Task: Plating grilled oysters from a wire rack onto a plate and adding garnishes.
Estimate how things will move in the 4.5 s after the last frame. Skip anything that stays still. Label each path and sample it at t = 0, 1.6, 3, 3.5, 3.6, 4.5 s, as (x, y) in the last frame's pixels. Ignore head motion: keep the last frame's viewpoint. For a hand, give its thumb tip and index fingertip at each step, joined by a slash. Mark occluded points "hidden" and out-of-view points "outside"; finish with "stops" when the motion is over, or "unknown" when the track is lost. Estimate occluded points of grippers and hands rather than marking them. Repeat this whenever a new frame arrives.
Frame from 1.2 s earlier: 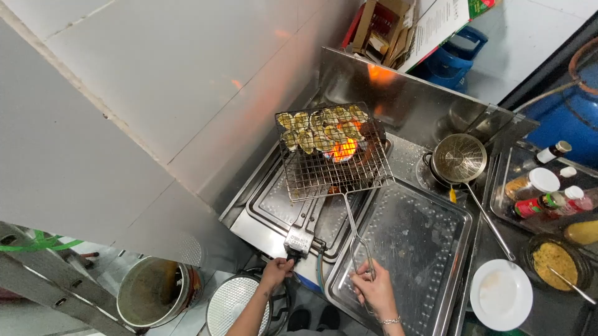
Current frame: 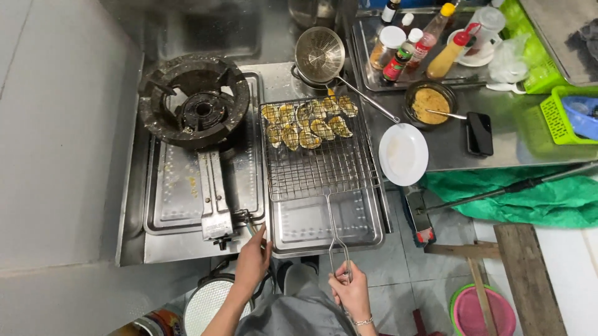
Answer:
hinged wire grill basket: (316, 151) (344, 146) (327, 153) stops
white oval plate: (403, 154) (403, 154) (438, 113) (358, 184) (363, 210) (367, 214)
grilled oyster: (303, 114) (314, 123) stops
left hand: (273, 242)/(265, 224) (366, 122)/(369, 130) (389, 51)/(390, 75) (375, 202)/(355, 206) (384, 226)/(365, 233) (382, 236)/(368, 242)

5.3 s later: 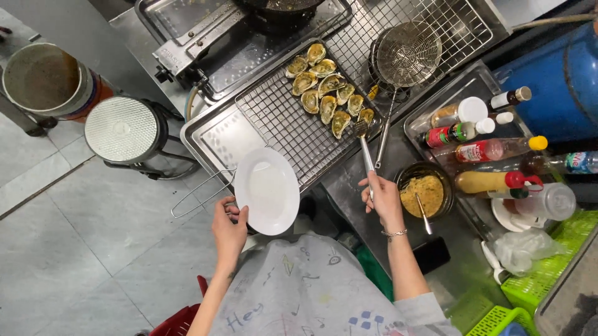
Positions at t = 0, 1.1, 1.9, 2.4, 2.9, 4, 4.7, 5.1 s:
metal tongs: (367, 157) (364, 160) (292, 186) (291, 186) (331, 175) (385, 157) (338, 179) (283, 196)
grilled oyster: (340, 123) (342, 124) (257, 157) stops
grilled oyster: (365, 118) (365, 118) (365, 118) (365, 118) (365, 118) (363, 121) (304, 145) (244, 170)
right hand: (369, 171)/(359, 184) (369, 168)/(360, 181) (303, 194)/(302, 212) (302, 193)/(302, 210) (341, 187)/(336, 203) (388, 167)/(379, 180) (350, 200)/(350, 217) (297, 216)/(306, 225)

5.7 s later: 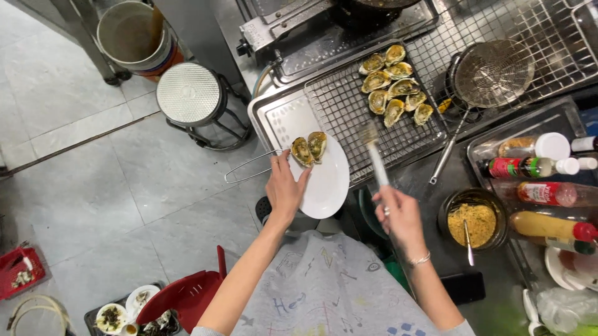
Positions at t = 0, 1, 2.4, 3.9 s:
metal tongs: (378, 168) (409, 154) (342, 195) (405, 136)
grilled oyster: (393, 112) (393, 114) (332, 148) (337, 148)
left hand: (310, 171)/(287, 151) (309, 170)/(286, 152) (323, 171)/(314, 130) (334, 166)/(325, 134)
right hand: (384, 189)/(375, 202) (411, 166)/(399, 178) (342, 216)/(329, 227) (409, 147)/(399, 162)

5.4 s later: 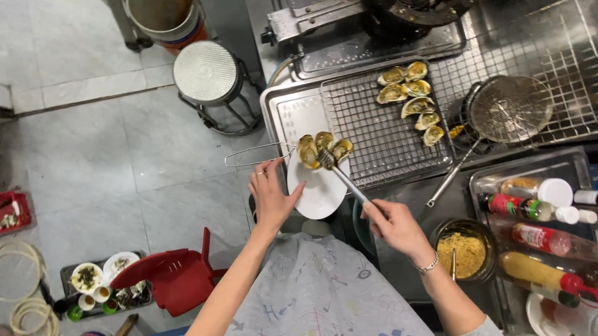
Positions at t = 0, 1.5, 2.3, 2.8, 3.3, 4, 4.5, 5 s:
metal tongs: (349, 185) (396, 186) (443, 184) (445, 172) (438, 181) (337, 204) (366, 199) (445, 154)
grilled oyster: (310, 156) (301, 169) stops
grilled oyster: (433, 135) (433, 135) (433, 135) (433, 135) (426, 141) (318, 167) stops
left hand: (302, 185)/(281, 161) (311, 175)/(293, 156) (306, 177)/(291, 148) (307, 166)/(286, 147) (277, 163)/(272, 158) (282, 156)/(281, 156) (289, 156)/(285, 151) (292, 165)/(290, 158)
right hand: (367, 204)/(365, 221) (403, 208)/(391, 217) (440, 200)/(423, 206) (446, 181)/(430, 189) (438, 191)/(423, 198) (340, 222)/(330, 234) (371, 221)/(357, 229) (443, 164)/(426, 172)

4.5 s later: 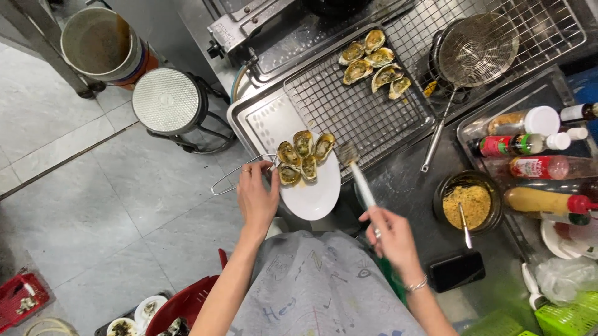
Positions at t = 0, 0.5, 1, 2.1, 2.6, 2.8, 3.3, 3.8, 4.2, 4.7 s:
metal tongs: (363, 189) (428, 119) (425, 103) (443, 201) (428, 198) (423, 197) (411, 195) (373, 192) (406, 169) (429, 118)
grilled oyster: (386, 76) (386, 76) (389, 75) (354, 186) (355, 180) (355, 178) (356, 173) (332, 164) stops
left hand: (276, 170)/(271, 166) (281, 178)/(277, 172) (281, 182)/(277, 176) (290, 182)/(286, 177) (297, 182)/(294, 180) (298, 179)/(297, 180) (309, 179)/(303, 176) (328, 177)/(316, 172) (328, 177)/(316, 171) (314, 182)/(306, 178)
right hand: (375, 209)/(364, 220) (429, 130)/(414, 142) (428, 114)/(417, 130) (486, 224)/(474, 243) unknown

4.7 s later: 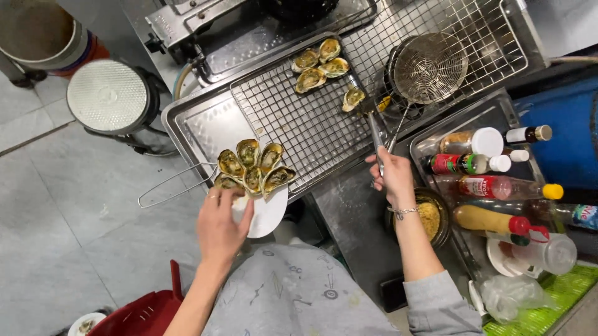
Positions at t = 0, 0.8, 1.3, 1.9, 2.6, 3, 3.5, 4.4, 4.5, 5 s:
metal tongs: (377, 135) (353, 153) (278, 213) (268, 197) (366, 116) (353, 116) (350, 122) (318, 244) (316, 243) (341, 225)
grilled oyster: (353, 98) (317, 116) (230, 211) (226, 212) (232, 208) stops
grilled oyster: (310, 79) (310, 79) (310, 79) (310, 79) (310, 79) (310, 79) (312, 78) (278, 199) stops
left hand: (251, 200)/(241, 195) (209, 222)/(201, 221) (208, 219)/(209, 218) (215, 213)/(215, 214) (211, 214)/(212, 215) (201, 222)/(202, 223) (197, 224)/(198, 225) (201, 207)/(202, 204) stops
right hand: (379, 147)/(367, 160) (360, 171)/(352, 184) (299, 222)/(308, 238) (292, 199)/(307, 207) (369, 124)/(360, 139) (359, 119)/(351, 134) (359, 128)/(349, 142) (327, 264)/(315, 281) (325, 265)/(313, 282) (352, 244)/(339, 261)

